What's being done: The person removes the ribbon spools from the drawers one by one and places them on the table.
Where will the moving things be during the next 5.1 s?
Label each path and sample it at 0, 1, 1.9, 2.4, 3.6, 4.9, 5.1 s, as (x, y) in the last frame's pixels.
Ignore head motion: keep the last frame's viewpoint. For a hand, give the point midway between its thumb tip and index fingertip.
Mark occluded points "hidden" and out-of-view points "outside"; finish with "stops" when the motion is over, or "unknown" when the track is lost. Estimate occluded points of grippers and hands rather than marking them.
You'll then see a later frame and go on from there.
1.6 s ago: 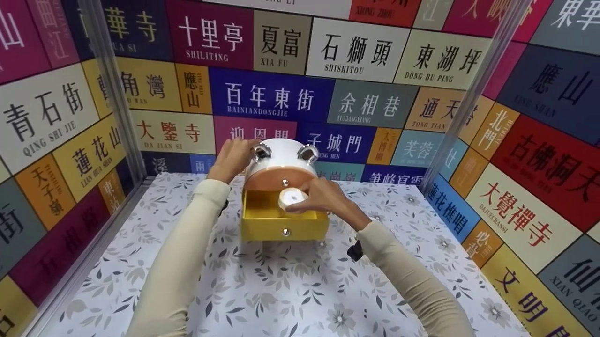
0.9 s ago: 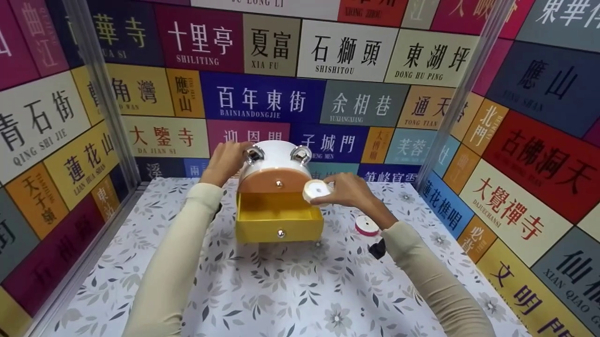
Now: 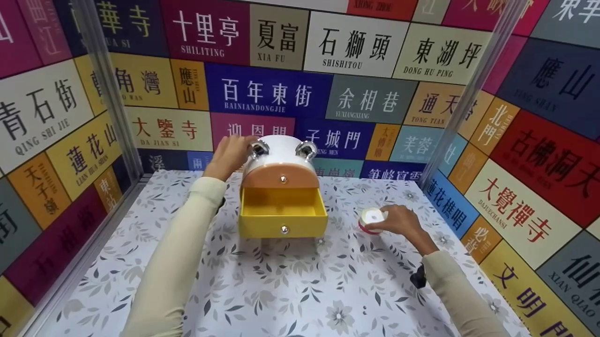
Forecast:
cream ribbon spool: (372, 218) (384, 243) stops
right hand: (379, 214) (391, 240) (388, 217) (369, 198) (322, 196) (289, 222) (287, 224)

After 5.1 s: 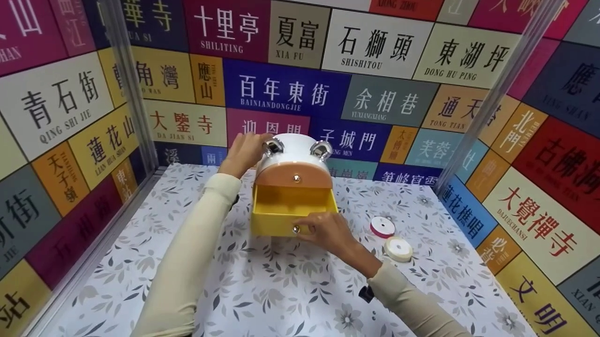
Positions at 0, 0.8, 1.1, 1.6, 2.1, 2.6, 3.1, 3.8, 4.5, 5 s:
yellow drawer: (294, 223) (295, 223) (294, 222) (294, 220) (295, 214) (294, 208) (294, 203) (293, 198) stops
right hand: (300, 224) (299, 224) (300, 224) (299, 222) (300, 215) (299, 207) (299, 202) (299, 196) (298, 195) (300, 200)

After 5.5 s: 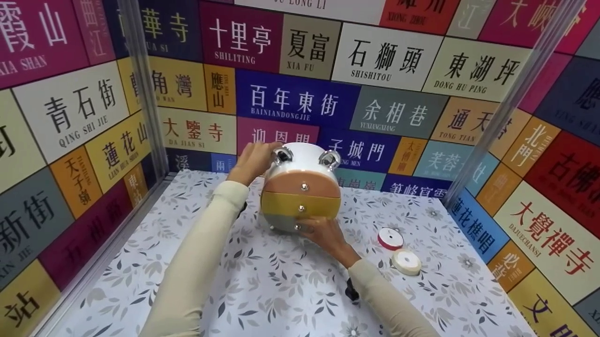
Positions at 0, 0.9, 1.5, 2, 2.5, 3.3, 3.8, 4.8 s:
grey-green drawer: (295, 225) (296, 224) (296, 226) (295, 225) (296, 226) (297, 236) (296, 236) (298, 251)
right hand: (303, 223) (302, 223) (305, 225) (306, 225) (306, 224) (304, 236) (308, 235) (305, 252)

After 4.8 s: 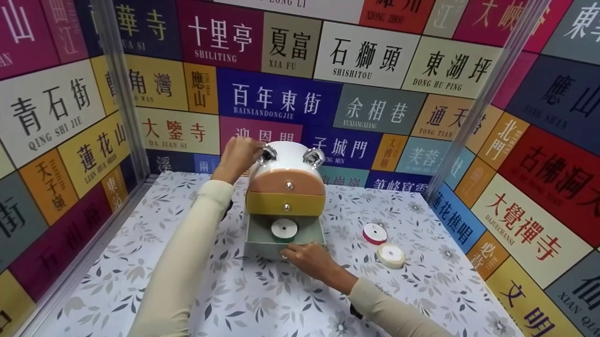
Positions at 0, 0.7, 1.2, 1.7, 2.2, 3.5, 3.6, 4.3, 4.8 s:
green ribbon spool: (284, 229) (284, 229) (284, 229) (282, 228) (282, 229) (297, 221) (300, 221) (341, 223) (359, 241)
right hand: (291, 249) (290, 230) (295, 227) (297, 232) (295, 230) (308, 225) (311, 225) (349, 221) (368, 240)

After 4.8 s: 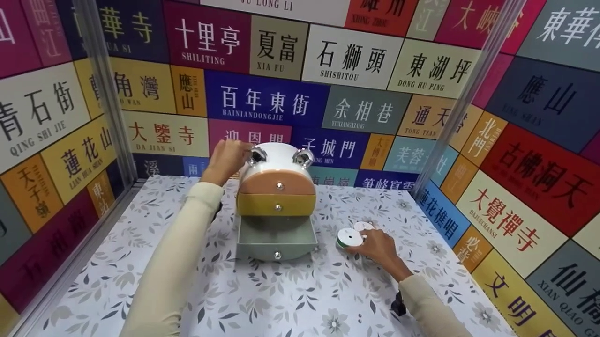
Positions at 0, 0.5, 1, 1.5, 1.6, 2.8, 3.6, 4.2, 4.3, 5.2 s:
right hand: (358, 238) (364, 248) (365, 247) (358, 228) (356, 227) (285, 247) (280, 253) (283, 248) (283, 246) (280, 236)

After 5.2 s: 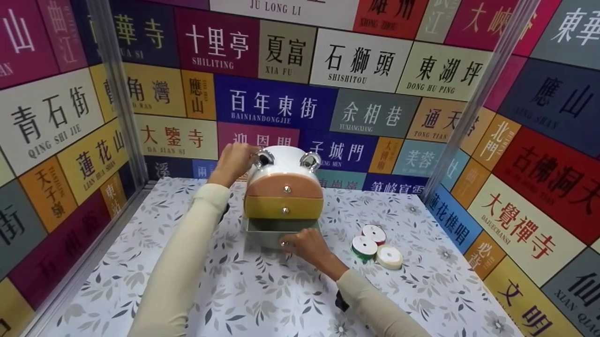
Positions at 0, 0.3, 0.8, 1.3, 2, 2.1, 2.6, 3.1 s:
grey-green drawer: (282, 241) (282, 239) (282, 234) (282, 232) stops
right hand: (287, 240) (287, 238) (286, 235) (286, 233) (287, 229) stops

